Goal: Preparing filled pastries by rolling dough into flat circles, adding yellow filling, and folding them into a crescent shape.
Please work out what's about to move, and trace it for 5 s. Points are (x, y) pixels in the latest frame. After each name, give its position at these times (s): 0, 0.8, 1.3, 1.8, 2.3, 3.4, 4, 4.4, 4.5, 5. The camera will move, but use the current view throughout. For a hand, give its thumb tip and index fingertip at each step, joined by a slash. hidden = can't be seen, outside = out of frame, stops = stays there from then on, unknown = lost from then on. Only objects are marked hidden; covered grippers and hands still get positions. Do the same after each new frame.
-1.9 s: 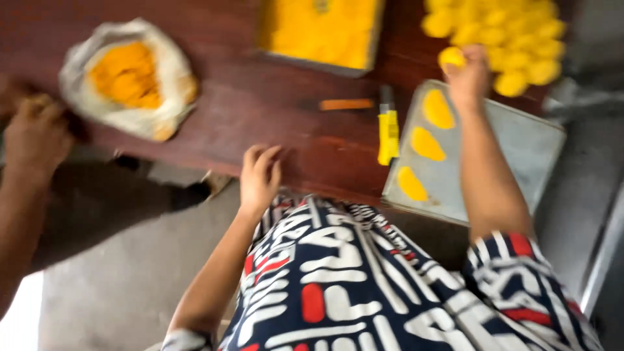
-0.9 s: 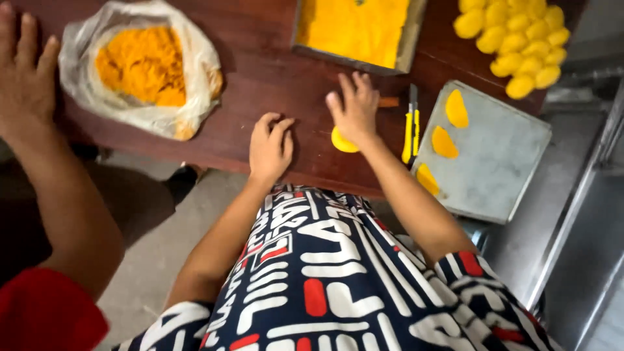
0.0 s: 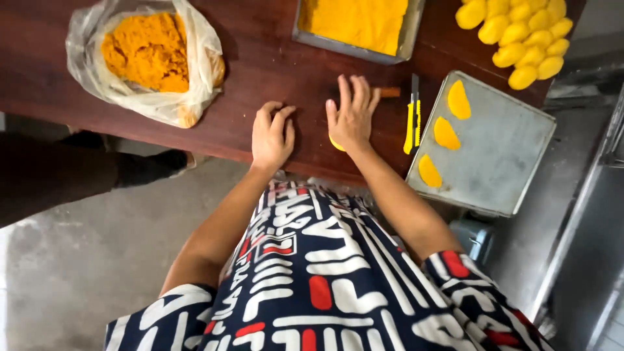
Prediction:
yellow utility knife: (412, 116) (412, 116) (412, 116) (412, 116) (412, 116) (405, 143) (363, 142) (355, 134) (352, 137) (349, 177)
yellow dough piece: (337, 141) (356, 133) (353, 137) (350, 133) (360, 125) (363, 143) (360, 131) stops
left hand: (289, 123)/(291, 109) (346, 180)/(349, 148) (345, 180)/(348, 147) (343, 168)/(346, 130) (358, 149)/(360, 104) (364, 169)/(363, 123) (351, 140)/(356, 106) (342, 148)/(344, 114) (341, 149)/(342, 114) (335, 139)/(341, 109)
right hand: (333, 100)/(347, 77) (346, 180)/(359, 146) (343, 180)/(355, 146) (339, 163)/(356, 130) (350, 139)/(368, 103) (406, 143)/(408, 135) (354, 169)/(374, 137) (346, 161)/(365, 128) (344, 155)/(364, 123) (343, 200)/(360, 166)

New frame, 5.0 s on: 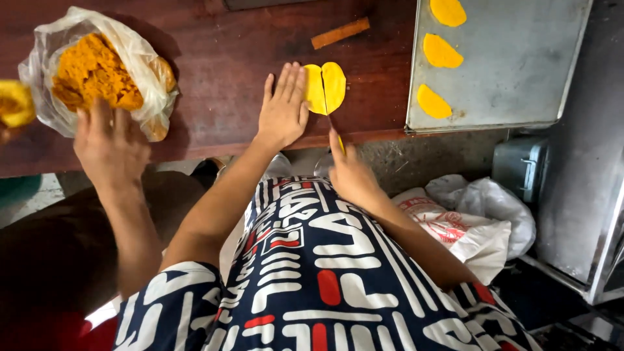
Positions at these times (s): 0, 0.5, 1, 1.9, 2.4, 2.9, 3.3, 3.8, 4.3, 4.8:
yellow utility knife: (337, 139) (356, 66) (376, 87) stops
yellow dough piece: (326, 88) (336, 88) (328, 76) outside outside outside outside (438, 97) (462, 109) (458, 106)
yellow dough half-circle: hidden (317, 100) (279, 140) (184, 102) (231, 84) (278, 52) (314, 28) (409, 109) (465, 88) hidden
left hand: (307, 104)/(302, 69) (316, 91)/(315, 77) (283, 144)/(264, 130) (193, 108)/(172, 84) (235, 37)/(231, 41) outside outside (439, 77)/(427, 75) (475, 91)/(462, 86) (487, 73)/(467, 69)
right hand: (335, 166)/(340, 125) (360, 81)/(361, 54) (327, 54)/(319, 45) outside outside outside outside (466, 95)/(454, 86) (480, 112)/(475, 106) (504, 106)/(517, 91)

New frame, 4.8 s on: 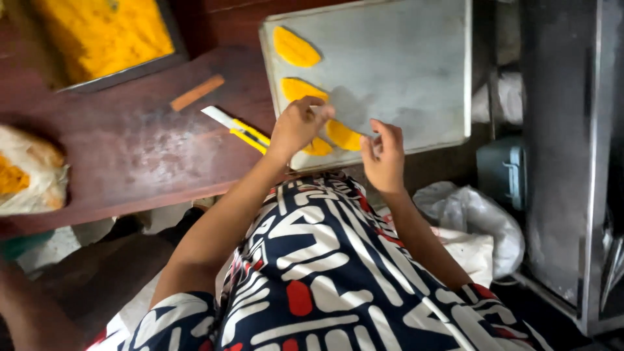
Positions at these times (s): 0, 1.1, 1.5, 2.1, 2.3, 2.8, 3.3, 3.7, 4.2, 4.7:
yellow dough half-circle: hidden hidden hidden outside (120, 36) (337, 105) (351, 98) stops
yellow dough piece: outside outside outside outside outside outside outside outside outside (186, 134)
left hand: (328, 109)/(319, 104) (45, 191)/(49, 179) (25, 194)/(38, 179) (35, 138)/(25, 123) (84, 83)/(77, 64) (321, 94)/(314, 91) (344, 83)/(337, 78) (335, 78)/(328, 66) (206, 138)/(199, 132) (153, 171)/(139, 157)
right hand: (361, 138)/(370, 121) (40, 7)/outside (54, 20)/outside outside outside/(89, 14) (371, 81)/(330, 84) (366, 103)/(364, 97) (372, 96)/(379, 89) outside (187, 126)/(181, 112)

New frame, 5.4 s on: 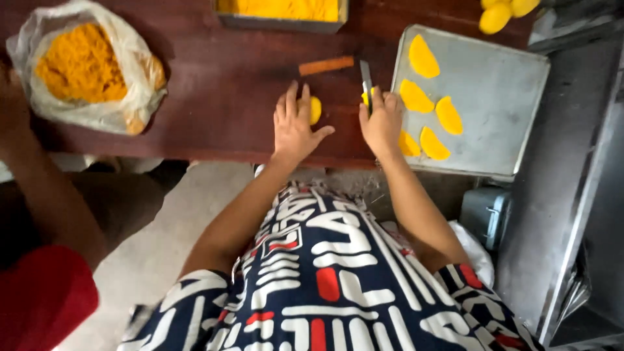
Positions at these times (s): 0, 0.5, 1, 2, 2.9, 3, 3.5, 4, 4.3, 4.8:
yellow dough piece: (311, 109) (313, 111) (299, 117) (290, 113) (305, 106) (309, 109) (309, 109) (307, 107) (309, 114) (311, 99)
left hand: (325, 126)/(307, 86) (308, 135)/(320, 86) (260, 101)/(242, 70) (36, 133)/(44, 115) (31, 116)/outside (51, 101)/(10, 73) (188, 117)/(163, 86) (312, 148)/(310, 113) (294, 144)/(284, 107) (261, 127)/(237, 95)
right hand: (361, 108)/(376, 90) (355, 110)/(367, 91) (276, 66)/(296, 33) (274, 57)/(289, 32) (302, 116)/(316, 86) (294, 141)/(308, 111) (314, 151)/(327, 116) (319, 147)/(320, 113) (302, 140)/(315, 105) (271, 127)/(290, 86)

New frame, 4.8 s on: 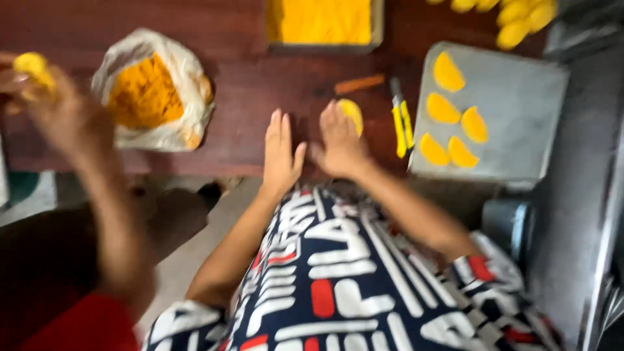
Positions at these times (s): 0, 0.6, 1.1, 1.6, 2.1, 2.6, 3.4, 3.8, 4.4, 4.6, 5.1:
yellow utility knife: (402, 118) (395, 118) (418, 133) (418, 143) (378, 136) (344, 126) (378, 130) (395, 132) stops
yellow dough piece: (347, 118) (337, 123) (345, 121) (343, 128) (346, 127) (346, 126) (386, 158) (468, 190) (495, 177) (368, 76) outside
yellow dough half-circle: hidden hidden hidden hidden hidden hidden hidden (455, 163) (439, 142) (297, 142) (260, 158)
left hand: (305, 144)/(286, 115) (376, 143)/(362, 109) (388, 165)/(374, 128) (352, 160)/(338, 128) (349, 144)/(341, 111) (333, 145)/(330, 114) (376, 149)/(373, 144) (460, 165)/(462, 159) (439, 131)/(431, 127) (297, 141)/(294, 136) (246, 155)/(247, 149)
right hand: (312, 144)/(329, 106) (394, 127)/(406, 112) (420, 135)/(422, 130) (422, 144)/(421, 132) (375, 155)/(391, 123) (338, 146)/(353, 113) (423, 150)/(429, 133) (475, 185)/(489, 182) (504, 174)/(501, 164) (393, 74)/(380, 63) (313, 2)/outside

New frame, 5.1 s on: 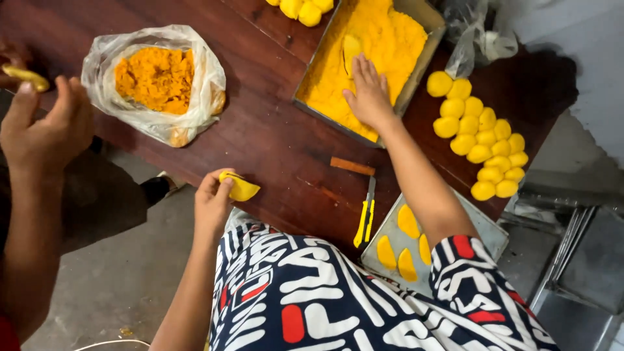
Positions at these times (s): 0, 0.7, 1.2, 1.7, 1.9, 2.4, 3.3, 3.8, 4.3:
yellow dough piece: (352, 54) (351, 39) (369, 74) (367, 87) (370, 91) (382, 113) (402, 187) (470, 266) (480, 247)
yellow dough half-circle: (240, 187) (236, 176) (250, 173) hidden hidden hidden (346, 157) (419, 231) hidden
left hand: (229, 179)/(232, 173) (227, 167)/(230, 160) (263, 163)/(257, 159) (339, 141)/(351, 95) (343, 136)/(357, 85) (345, 119)/(360, 73) (378, 151)/(375, 149) (440, 233)/(434, 227) (453, 215)/(447, 206)
right hand: (352, 85)/(361, 56) (345, 52)/(350, 35) (429, 61)/(376, 55) (428, 79)/(378, 65) (437, 81)/(381, 64) (446, 105)/(387, 83) (437, 170)/(388, 149) (464, 249)/(443, 239) (460, 235)/(459, 232)

